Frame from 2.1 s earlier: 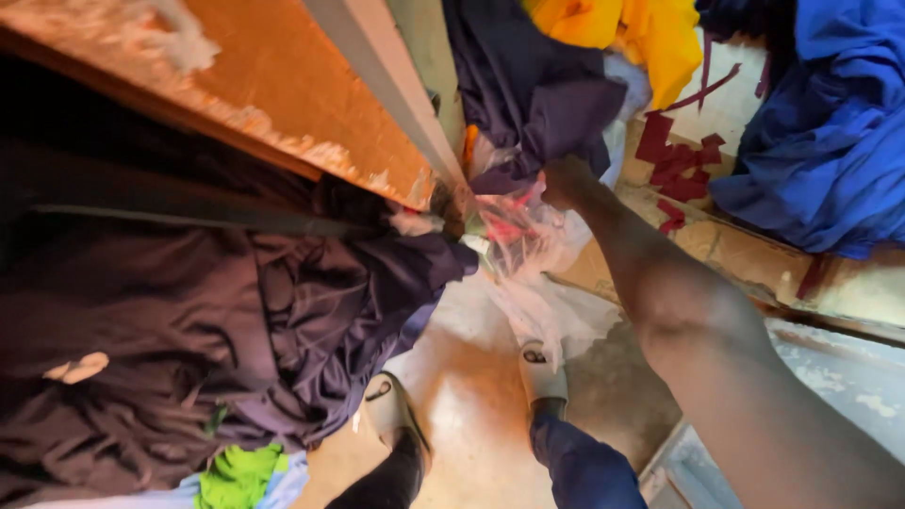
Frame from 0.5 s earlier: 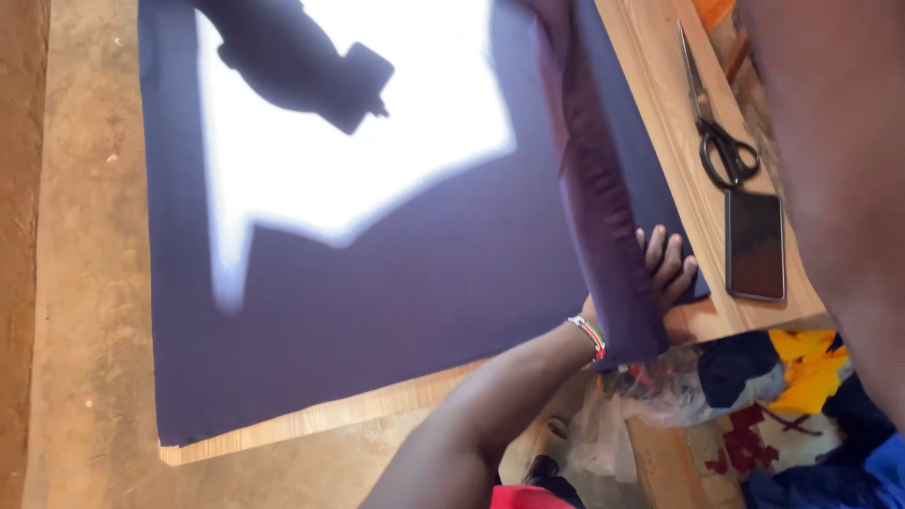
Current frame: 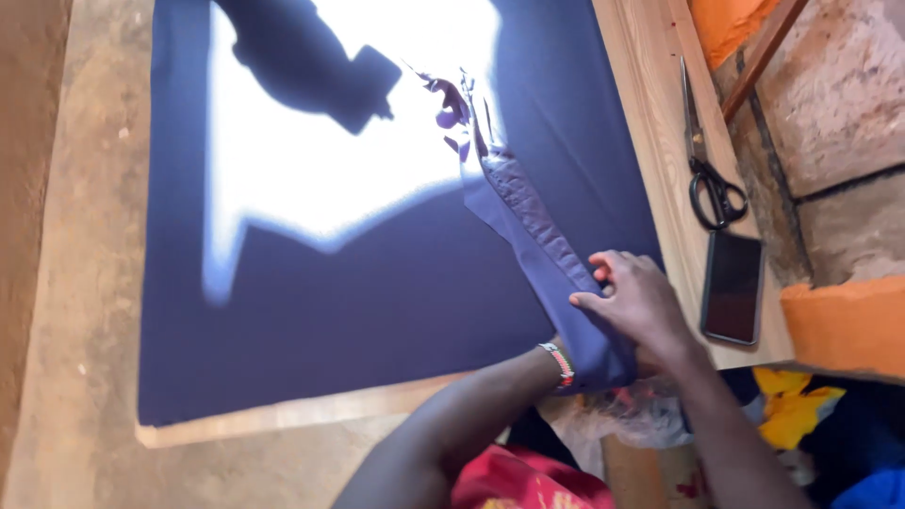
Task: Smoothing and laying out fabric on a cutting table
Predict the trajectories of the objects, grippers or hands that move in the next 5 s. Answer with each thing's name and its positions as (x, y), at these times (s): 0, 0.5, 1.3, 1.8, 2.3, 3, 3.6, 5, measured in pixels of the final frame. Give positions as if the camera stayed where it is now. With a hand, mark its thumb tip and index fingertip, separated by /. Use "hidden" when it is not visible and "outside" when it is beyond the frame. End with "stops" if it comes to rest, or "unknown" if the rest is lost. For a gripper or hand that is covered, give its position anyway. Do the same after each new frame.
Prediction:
dark purple fabric offcut: (530, 238) (553, 232) (476, 44) (476, 44) (476, 44) (476, 44) (476, 44) hidden
left hand: (633, 308)/(644, 288) (650, 346)/(670, 301) (672, 379)/(676, 339) (465, 288)/(431, 258) (428, 314)/(369, 261) (439, 310)/(384, 259) (443, 310)/(389, 262) (448, 307)/(392, 258)
right hand: (572, 301)/(586, 271) (546, 152)/(562, 150) (584, 287)/(583, 233) (578, 294)/(592, 234) (581, 290)/(599, 229) (547, 258)/(588, 216) (603, 287)/(649, 246) (605, 284)/(651, 246)

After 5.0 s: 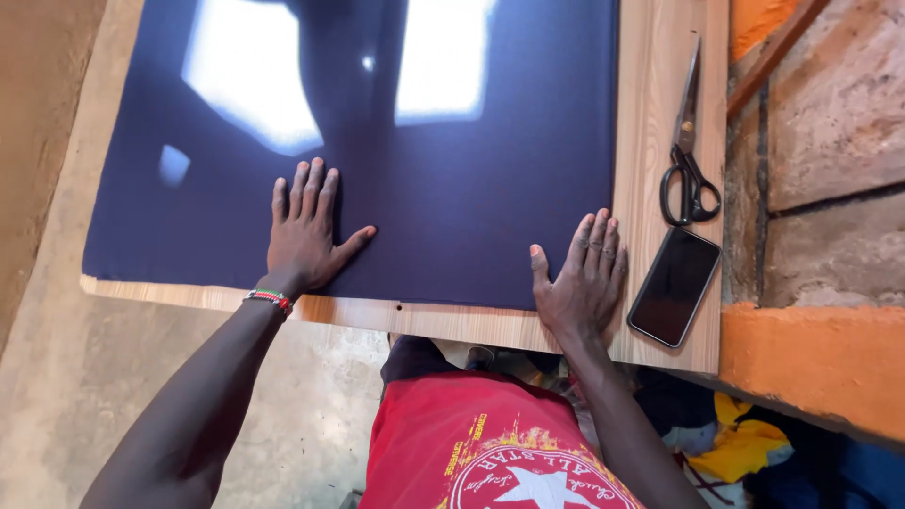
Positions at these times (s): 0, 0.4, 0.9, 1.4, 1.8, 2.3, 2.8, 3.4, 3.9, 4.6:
left hand: (374, 230)/(334, 172) (375, 231)/(333, 172) (364, 230)/(322, 170) (356, 226)/(315, 166) (352, 226)/(317, 168) (362, 228)/(324, 164) (360, 201)/(310, 144) (257, 211)/(191, 169) (257, 207)/(197, 164) (569, 262)/(574, 258)
right hand: (534, 246)/(589, 217) (532, 247)/(586, 217) (534, 249)/(586, 214) (514, 218)/(564, 206) (358, 166)/(392, 115) (527, 143)/(580, 111) stops

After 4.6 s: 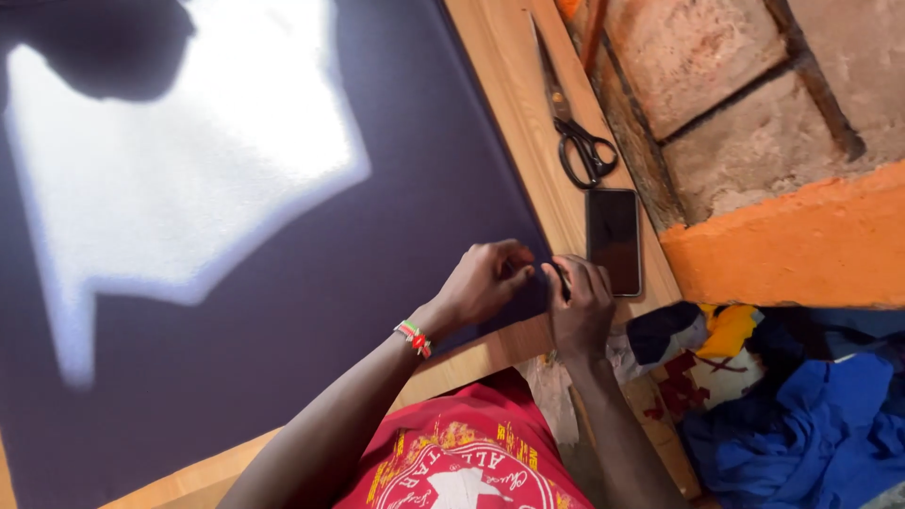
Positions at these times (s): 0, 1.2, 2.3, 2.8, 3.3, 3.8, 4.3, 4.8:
left hand: (527, 273)/(529, 265) (559, 266)/(538, 265) (541, 276)/(539, 240) (534, 266)/(549, 269) (535, 277)/(548, 245) (548, 265)/(549, 271) (540, 278)/(554, 245) (540, 278)/(546, 236)
right hand: (543, 266)/(555, 259) (569, 290)/(578, 292) (559, 293)/(571, 292) (554, 298)/(568, 298) (561, 293)/(574, 292) stops

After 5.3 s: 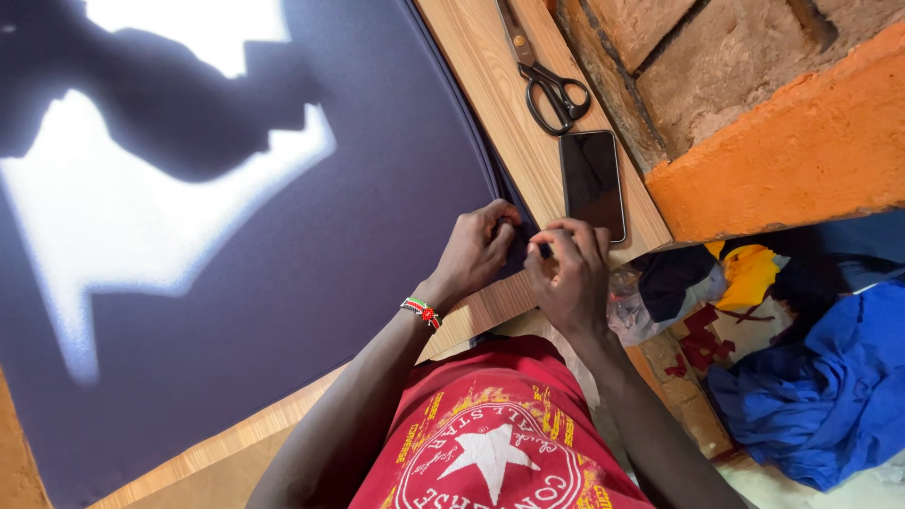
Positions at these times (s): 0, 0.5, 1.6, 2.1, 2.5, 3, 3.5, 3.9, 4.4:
left hand: (509, 223)/(518, 223) (517, 234)/(528, 205) (520, 232)/(521, 217) (518, 235)/(534, 211) (528, 233)/(525, 224) (522, 237)/(527, 226) (534, 259)/(524, 243) (539, 277)/(534, 259) (529, 301)/(542, 261)
right hand: (534, 250)/(539, 246) (536, 248)/(544, 246) (541, 245)/(555, 245) (536, 247)/(544, 247) (544, 244)/(557, 239) (535, 253)/(539, 245) (511, 190)/(512, 180) (414, 233)/(402, 187) (461, 208)/(457, 177)

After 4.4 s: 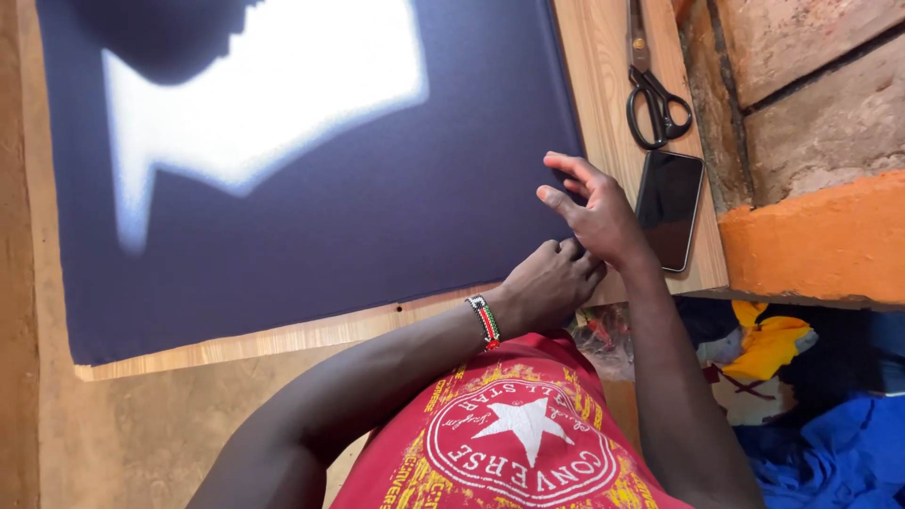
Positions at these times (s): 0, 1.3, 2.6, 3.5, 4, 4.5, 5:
left hand: (565, 306)/(591, 271) (451, 222)/(412, 161) (450, 224)/(408, 162) (351, 196)/(311, 154) (157, 268)/(95, 236) (144, 267)/(90, 234) (134, 264)/(100, 233)
right hand: (538, 194)/(542, 163) (449, 212)/(467, 162) (498, 203)/(540, 152) (508, 197)/(548, 145) unknown

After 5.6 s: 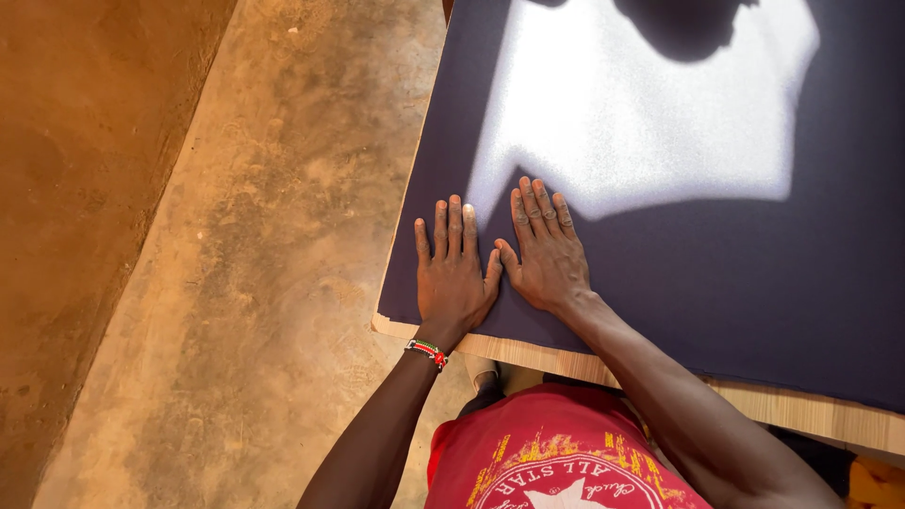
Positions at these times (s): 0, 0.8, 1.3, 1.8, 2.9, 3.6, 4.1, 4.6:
left hand: (497, 251)/(469, 208) (499, 252)/(470, 209) (508, 258)/(474, 213) (508, 255)/(477, 208) (510, 248)/(479, 206) (766, 283)/(725, 212) (763, 282)/(722, 211) (754, 278)/(721, 206)
right hand: (496, 240)/(513, 191) (497, 243)/(511, 195) (539, 276)/(548, 230) (851, 330)/(899, 301) (872, 348)/outside (872, 351)/outside (871, 349)/outside (878, 351)/outside

